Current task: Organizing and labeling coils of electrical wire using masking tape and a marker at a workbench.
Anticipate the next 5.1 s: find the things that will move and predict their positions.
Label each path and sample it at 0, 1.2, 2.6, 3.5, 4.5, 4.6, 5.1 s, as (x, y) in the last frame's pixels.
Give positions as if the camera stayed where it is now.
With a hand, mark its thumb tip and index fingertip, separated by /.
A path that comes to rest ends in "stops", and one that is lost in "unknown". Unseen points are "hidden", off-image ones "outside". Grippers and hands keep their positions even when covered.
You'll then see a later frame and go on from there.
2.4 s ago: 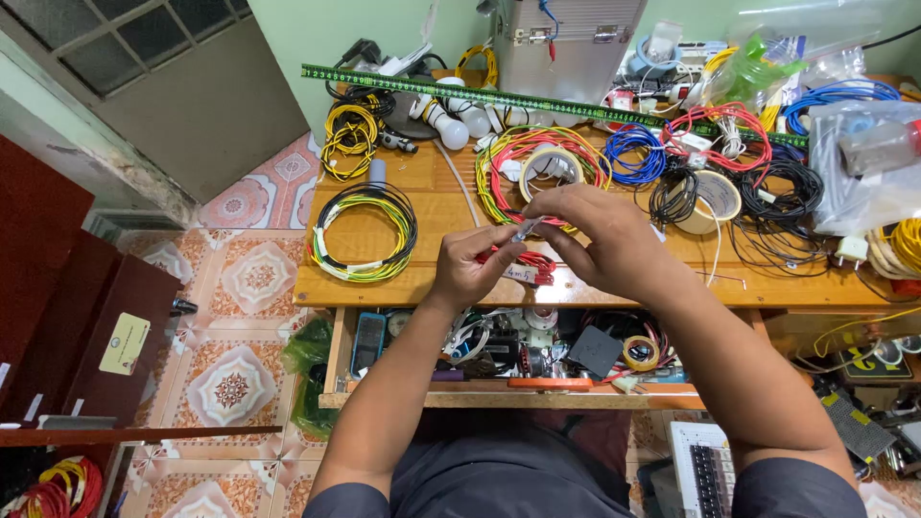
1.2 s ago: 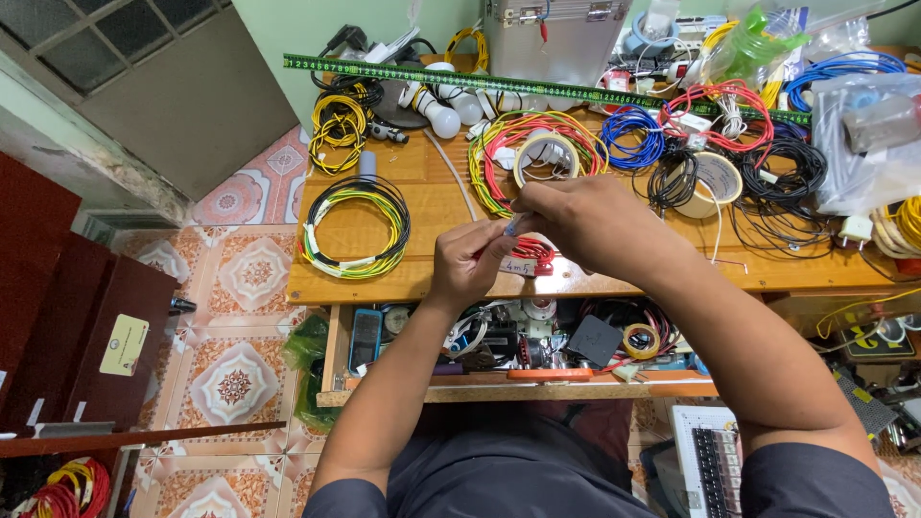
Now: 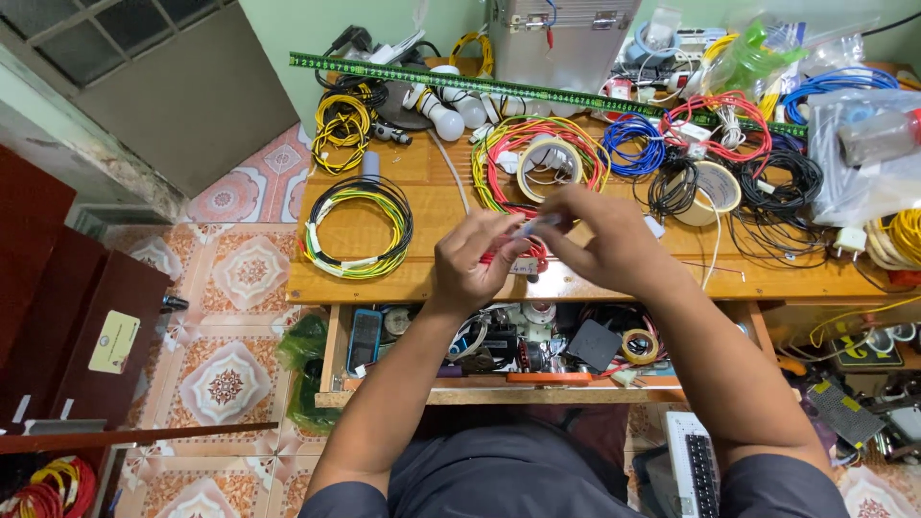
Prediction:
red wire coil with tape label: (518, 250) (513, 224) (531, 196) (539, 177) (525, 190) (530, 189) (544, 179)
left hand: (526, 244)/(522, 221) (453, 215)/(455, 190) (496, 230)/(511, 210) (519, 234)/(512, 213) (507, 233)/(501, 205) (506, 237)/(502, 207) (497, 217)/(494, 206)
right hand: (536, 233)/(538, 215) (563, 222)/(566, 181) (572, 203)/(550, 212) (563, 214)/(555, 215) (555, 222)/(545, 219) (556, 222)/(551, 215) (559, 222)/(556, 214)

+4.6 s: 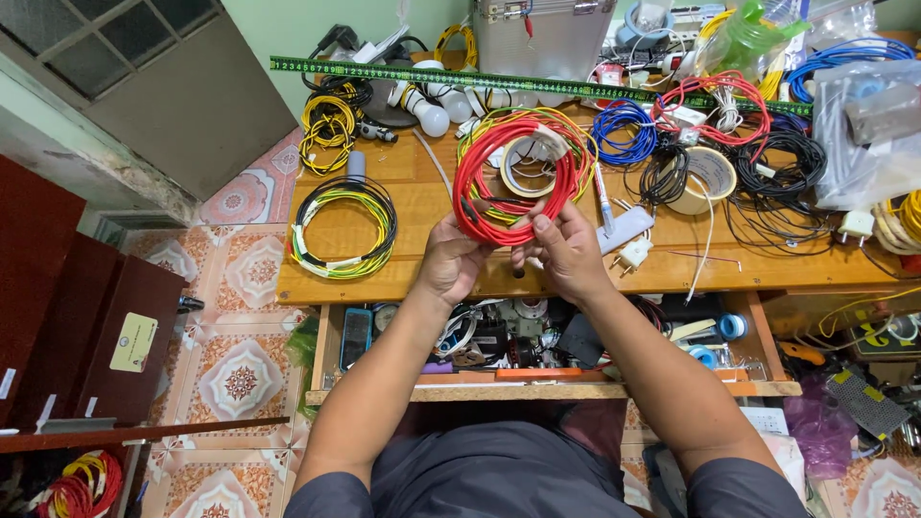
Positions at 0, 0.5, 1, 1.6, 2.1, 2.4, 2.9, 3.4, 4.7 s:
red wire coil with tape label: (511, 184) (525, 174) (525, 171) (479, 177) (310, 355) (469, 405) (588, 386) (616, 403) (636, 433)
left hand: (488, 234)/(484, 204) (478, 214)/(476, 203) (477, 211)/(483, 205) (432, 189)/(428, 176) (230, 320)/(270, 308) (429, 372)/(456, 372) (536, 381)/(546, 359) (583, 360)/(590, 366) (630, 395)/(628, 397)
right hand: (537, 217)/(533, 211) (540, 217)/(538, 208) (538, 215)/(532, 212) (536, 226)/(546, 206) (605, 277)/(603, 262) (527, 420)/(505, 365) (631, 408)/(618, 372) (640, 414)/(647, 363) (665, 402)/(652, 381)

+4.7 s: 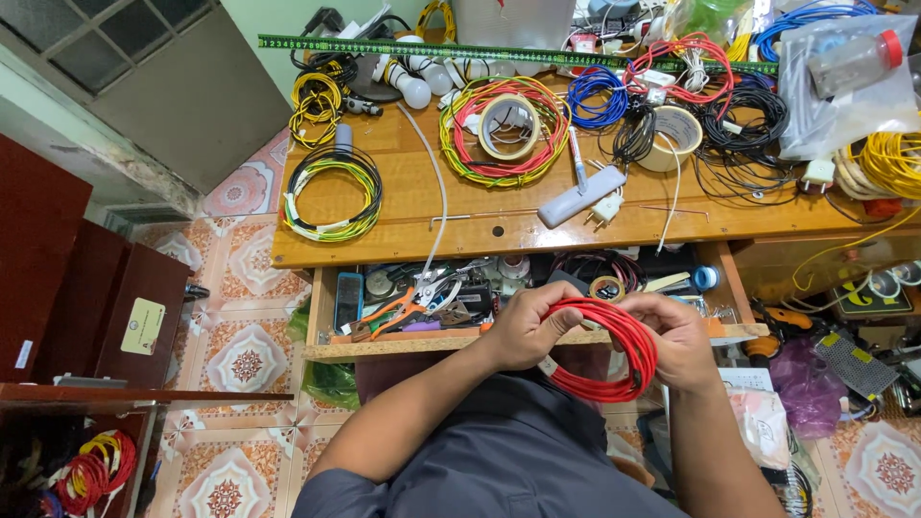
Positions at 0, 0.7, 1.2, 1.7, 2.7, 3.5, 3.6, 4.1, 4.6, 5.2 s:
red wire coil with tape label: (597, 350) (592, 331) (596, 307) (653, 290) (465, 196) (403, 146) (400, 150) (400, 150) (400, 150) (410, 133)
black wire coil with tape label: (334, 189) (334, 189) (334, 189) (334, 189) (334, 189) (228, 111) (231, 76) (375, 114) (227, 90) (317, 180)
left hand: (587, 309)/(588, 315) (580, 294)/(582, 297) (579, 292)/(581, 278) (498, 308)/(498, 298) (343, 235)/(331, 222) (221, 144)/(231, 140) (209, 128)/(220, 120) (273, 136)/(330, 105) (255, 154)/(257, 122) (351, 230)/(344, 205)
right hand: (626, 324)/(616, 308) (630, 313)/(607, 300) (620, 314)/(618, 284) (705, 296)/(693, 274) (483, 168)/(481, 175) (409, 137)/(405, 102) (412, 124)/(410, 86) (432, 115)/(418, 95) (415, 161)/(400, 129) (412, 162)/(412, 155)

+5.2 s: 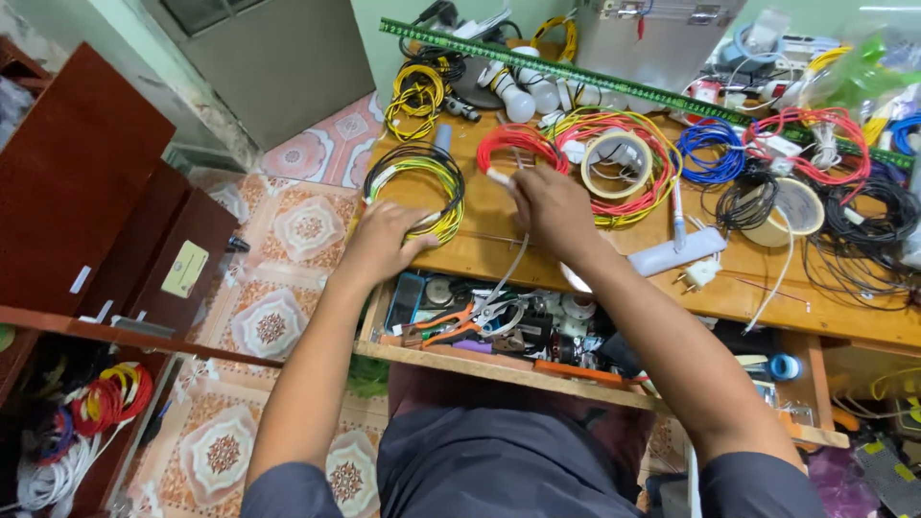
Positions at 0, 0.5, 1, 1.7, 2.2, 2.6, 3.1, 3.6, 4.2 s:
red wire coil with tape label: (520, 160) (406, 181) (405, 194) stops
loose twisted red wire coil: (612, 167) (612, 167) (612, 167) (610, 169) (627, 65) (607, 55) (542, 9) (510, 108) (606, 254)
masking tape roll: (616, 164) (616, 164) (616, 164) (721, 153) (718, 162) stops
left hand: (433, 242)/(431, 215) (415, 243)/(400, 229) (421, 230)/(419, 229) (583, 220)/(587, 194) (583, 38)/(588, 49) (551, 18)/(561, 28) (465, 24)/(464, 26) (438, 81)/(454, 94) (521, 241)/(537, 237)
right hand: (514, 189)/(515, 181) (421, 216)/(406, 203) (620, 139)/(632, 112) (758, 148)/(765, 129) (750, 107)/(747, 106) (682, 131)/(687, 96) (613, 175)/(612, 181) (647, 142)/(672, 98) (705, 256)/(672, 238)

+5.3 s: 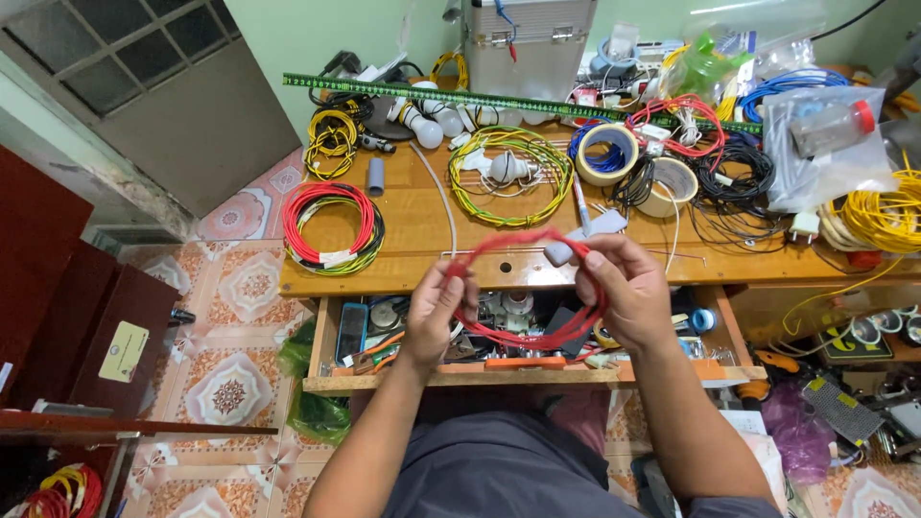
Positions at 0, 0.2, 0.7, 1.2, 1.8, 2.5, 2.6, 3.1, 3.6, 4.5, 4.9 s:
loose twisted red wire coil: (527, 291) (528, 310) (538, 327) (536, 331) (518, 328) (544, 339) (547, 343) (514, 323) (528, 316) (536, 317) (542, 324)
left hand: (458, 277)/(469, 272) (497, 298)/(495, 273) (522, 301)/(528, 284) (504, 285)/(518, 296) (494, 307)/(503, 309) (523, 336)/(526, 341) (528, 332)/(526, 340) (502, 292)/(505, 302) (524, 315)/(505, 323) (528, 306)/(514, 315) (536, 310)/(523, 325)
right hand: (591, 257)/(582, 243) (575, 285)/(570, 271) (581, 312)/(564, 288) (556, 317)/(545, 301) (548, 306)/(540, 288) (547, 300)/(541, 302) (541, 291)/(534, 291) (518, 321)/(514, 316) (561, 291)/(562, 290) (567, 317)/(564, 302) (558, 294)/(566, 292)

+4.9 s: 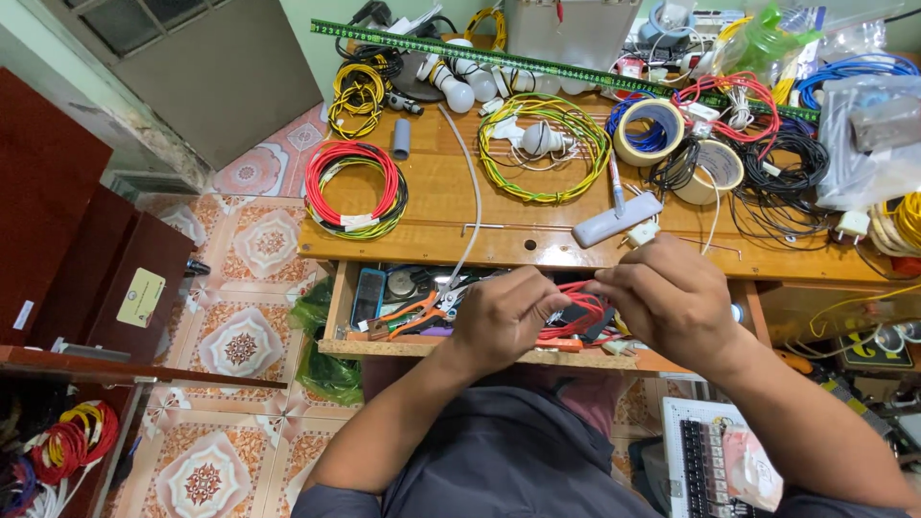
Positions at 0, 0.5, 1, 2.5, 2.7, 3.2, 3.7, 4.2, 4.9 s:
loose twisted red wire coil: (573, 309) (564, 291) (556, 291) (552, 287) (566, 301) (579, 321) (553, 295) (566, 307) (558, 311)
left hand: (569, 294)/(551, 308) (563, 298)/(538, 298) (549, 290)/(537, 288) (538, 291)/(544, 283) (548, 302)/(556, 296) (566, 307)/(558, 318) (551, 281)/(559, 275) (558, 302)/(566, 294) (545, 297)/(557, 294)
right hand: (593, 280)/(601, 278) (609, 321)/(604, 303) (609, 323)/(597, 311) (589, 271)/(586, 246) (600, 263)/(682, 186) (541, 244)/(531, 226) (576, 309)/(578, 288) (574, 260)/(569, 258) (561, 281)/(563, 291)

